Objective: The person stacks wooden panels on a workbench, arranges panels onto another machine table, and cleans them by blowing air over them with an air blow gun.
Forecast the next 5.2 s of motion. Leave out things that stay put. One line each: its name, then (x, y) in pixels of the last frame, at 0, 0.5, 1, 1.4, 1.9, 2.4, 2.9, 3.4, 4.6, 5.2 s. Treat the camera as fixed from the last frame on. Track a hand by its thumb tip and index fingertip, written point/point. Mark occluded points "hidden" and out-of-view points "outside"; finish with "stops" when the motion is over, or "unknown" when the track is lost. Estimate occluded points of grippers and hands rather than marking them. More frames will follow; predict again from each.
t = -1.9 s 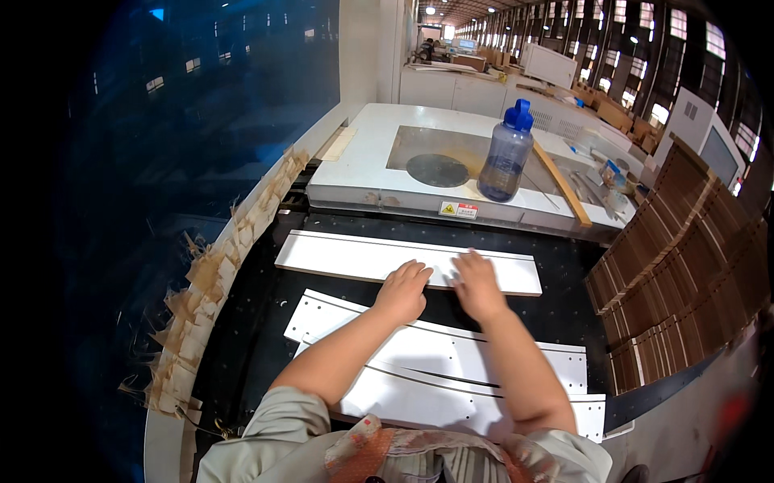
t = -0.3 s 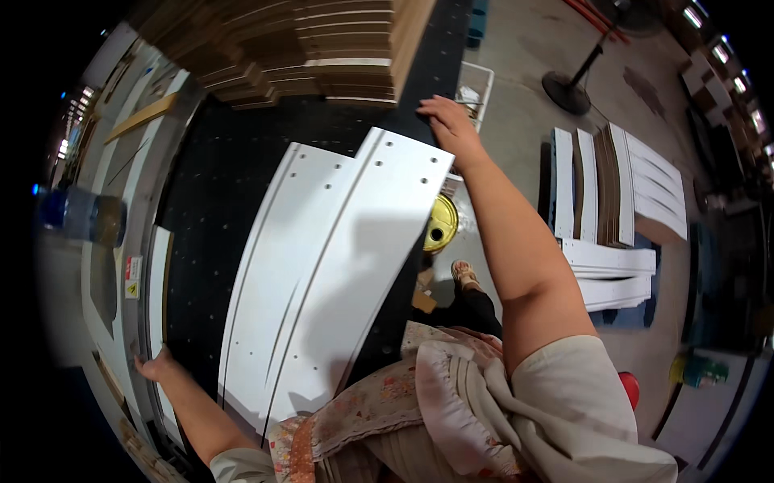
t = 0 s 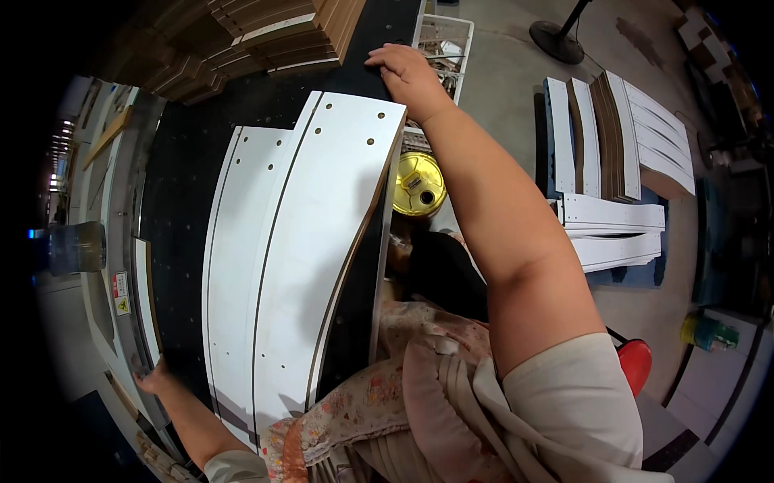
white grooved wooden panel: (149, 324) (153, 292) (185, 447) stops
white curved drilled panel: (308, 254) (308, 254) (308, 254) (308, 254) (300, 303) (300, 316) (310, 295) (303, 301) (256, 334) (246, 325)
left hand: (135, 367)/(146, 363) (136, 357)/(148, 350) (143, 346)/(149, 334) (271, 318)/(229, 299) (338, 328)/(265, 301) (342, 311)/(266, 274) (349, 300)/(274, 270) (356, 295)/(278, 264) outside (355, 481)/(355, 476)
right hand: (384, 68)/(371, 62) (383, 76)/(372, 70) (374, 86)/(364, 76) (368, 107)/(360, 90) (383, 119)/(365, 94) (328, 144)/(302, 129) (308, 266)/(274, 249) (315, 264)/(274, 250) (251, 337)/(223, 338) (256, 350)/(216, 350)

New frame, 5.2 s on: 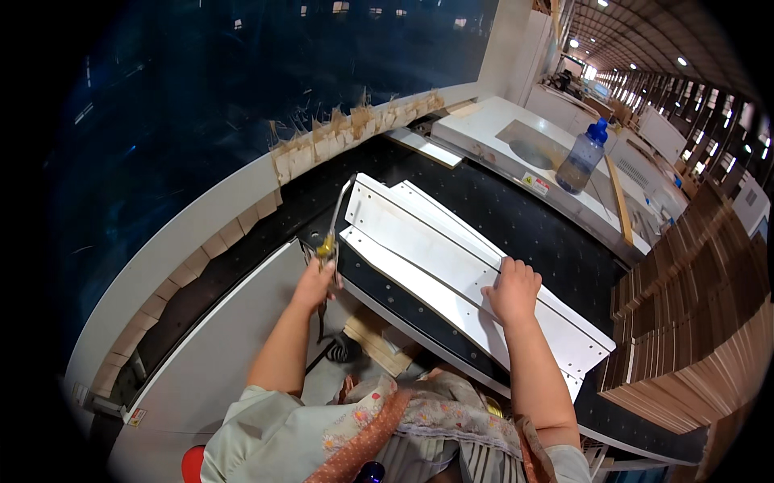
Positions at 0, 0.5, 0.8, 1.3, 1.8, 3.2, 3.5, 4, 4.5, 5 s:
white curved drilled panel: (469, 266) (473, 265) (473, 264) (473, 267) (474, 269) (473, 270) (473, 271) (456, 236) (524, 172) (448, 243)
brass air blow gun with coiled hose: (327, 248) (332, 254) (330, 248) (317, 242) (314, 245) (317, 272) (371, 321) (375, 347) (331, 383) (293, 400)
left hand: (333, 262)/(332, 263) (332, 271)/(321, 266) (330, 266)/(317, 259) (317, 260)/(307, 254) (312, 263)/(302, 254) (317, 287)/(309, 281) (361, 335)/(359, 323) (376, 364)/(372, 356) (335, 393)/(325, 385) (305, 410)/(293, 406)
right hand: (489, 291)/(506, 269) (489, 289)/(505, 267) (489, 288)/(505, 268) (488, 289)/(504, 268) (489, 289)/(504, 267) (489, 289)/(505, 267) (493, 286)/(504, 267) (492, 256)/(513, 240) (500, 210)/(518, 182) (448, 256)/(451, 239)

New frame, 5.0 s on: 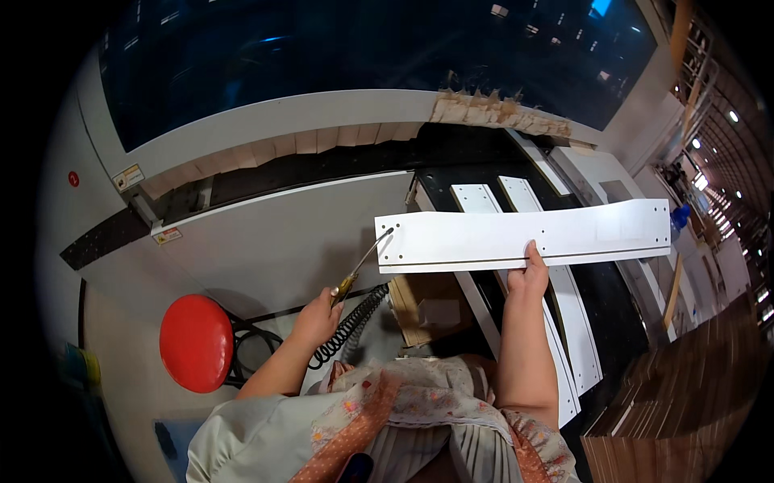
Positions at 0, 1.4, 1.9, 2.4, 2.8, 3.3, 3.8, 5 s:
white curved drilled panel: (532, 237) (548, 254) (549, 251) (549, 246) (549, 246) (549, 244) (557, 243) outside
brass air blow gun with coiled hose: (343, 286) (361, 292) (371, 309) (367, 316) (363, 316) (364, 322) (355, 316) (462, 342)
left hand: (342, 305)/(332, 297) (358, 306)/(349, 297) (367, 324)/(358, 315) (362, 330)/(354, 321) (358, 331)/(350, 321) (359, 334)/(352, 326) (348, 330)/(342, 320) (449, 337)/(454, 342)
right hand: (531, 242)/(537, 234) (539, 264)/(551, 253) (540, 261)/(554, 248) (538, 258)/(555, 243) (539, 257)/(557, 242) (536, 254)/(556, 239) (545, 256)/(564, 240) outside

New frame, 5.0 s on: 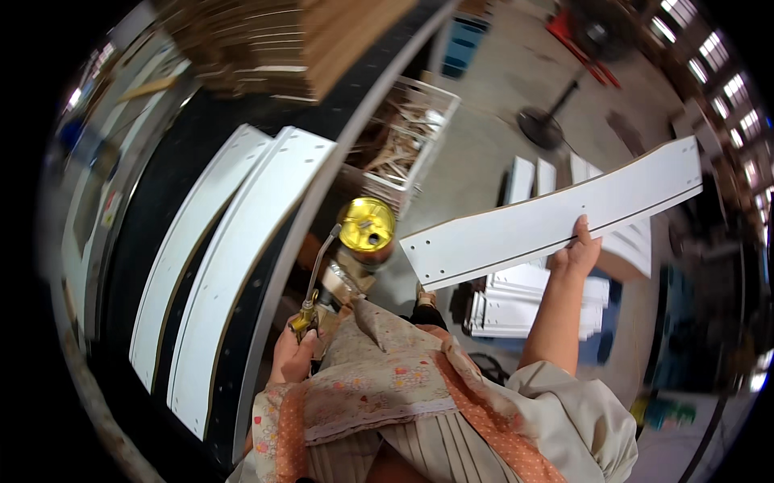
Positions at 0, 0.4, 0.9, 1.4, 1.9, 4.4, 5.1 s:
white curved drilled panel: (568, 217) (560, 305) (536, 322) (538, 297) (546, 290) hidden hidden
white curved drilled panel: (184, 235) (184, 235) (184, 235) hidden hidden (171, 267) (181, 277)
brass air blow gun with coiled hose: (305, 318) (362, 309) (387, 280) (384, 268) (377, 255) (360, 405) (233, 270)
left hand: (313, 335)/(311, 321) (364, 322)/(362, 311) (383, 293)/(378, 286) (386, 275)/(376, 271) (381, 262)/(369, 268) (372, 403)/(366, 410) (250, 324)/(227, 329)
right hand: (577, 217)/(587, 209) (576, 310)/(576, 310) (538, 325)/(542, 327) (549, 301)/(549, 316) (497, 297)/(509, 303) (176, 273)/(157, 257) (170, 290)/(168, 289)

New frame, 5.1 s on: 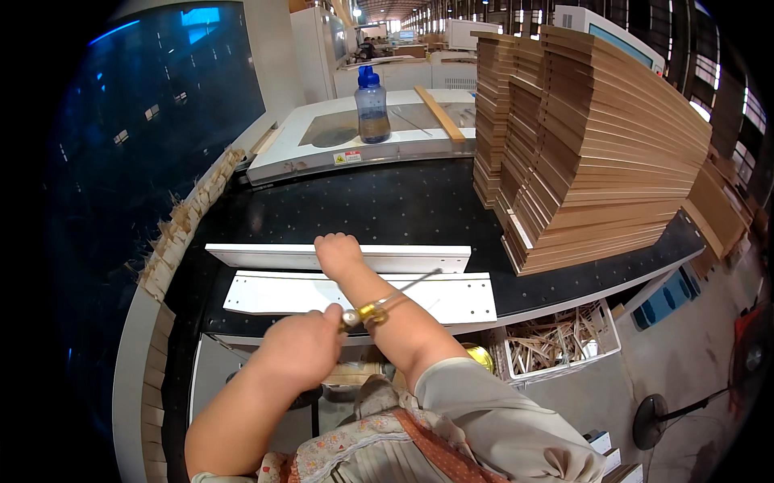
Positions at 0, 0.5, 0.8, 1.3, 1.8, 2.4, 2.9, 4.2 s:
white curved drilled panel: (341, 257) (337, 240) (316, 216) (318, 263) (316, 260) (312, 260) stops
brass air blow gun with coiled hose: (366, 315) (251, 367) (256, 364) (255, 399) (239, 364) (229, 347) (222, 347) (217, 327)
left hand: (338, 344)/(326, 328) (249, 387)/(237, 379) (260, 381)/(247, 371) (263, 411)/(255, 410) (245, 378)/(237, 374) (234, 360)/(228, 359) (226, 360)/(221, 359) (222, 343)/(214, 339)
right hand: (327, 253)/(326, 250) (330, 238)/(327, 233) (327, 222)/(335, 206) (337, 265)/(343, 247) (348, 253)/(345, 239) (349, 269)/(344, 239) stops

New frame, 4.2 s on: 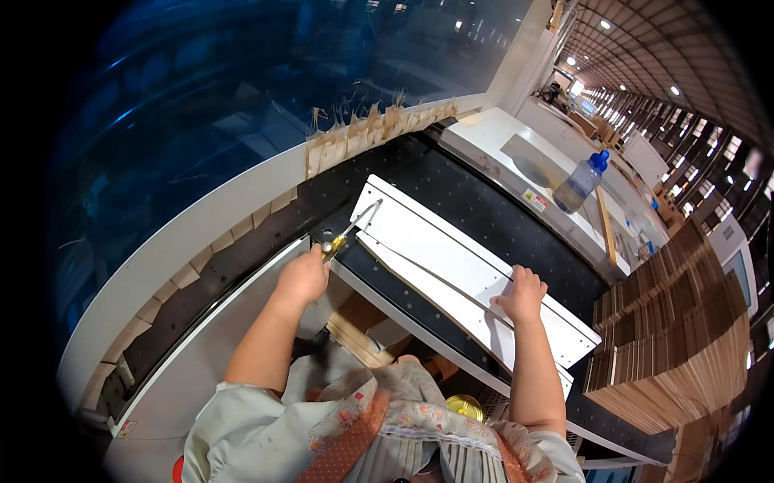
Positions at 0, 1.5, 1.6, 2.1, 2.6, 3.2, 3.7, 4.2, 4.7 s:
white curved drilled panel: (472, 263) (480, 280) (480, 278) (478, 278) (476, 271) (480, 279) (513, 197) (639, 238) (621, 232)
brass air blow gun with coiled hose: (334, 245) (390, 311) (387, 306) (379, 281) (329, 242) (376, 319) (378, 327) (381, 328) (408, 337)
left hand: (327, 265)/(317, 252) (381, 328)/(370, 315) (381, 321)/(370, 307) (375, 296)/(362, 279) (324, 261)/(316, 250) (373, 333)/(367, 320) (378, 341)/(374, 327) (378, 345)/(372, 329) (403, 350)/(393, 330)
right hand: (497, 301)/(514, 275) (493, 303)/(508, 282) (495, 301)/(508, 282) (496, 301)/(510, 279) (499, 303)/(514, 278) (483, 288)/(493, 274) (529, 247)/(547, 241) (634, 250)/(649, 242) (627, 229)/(637, 218)

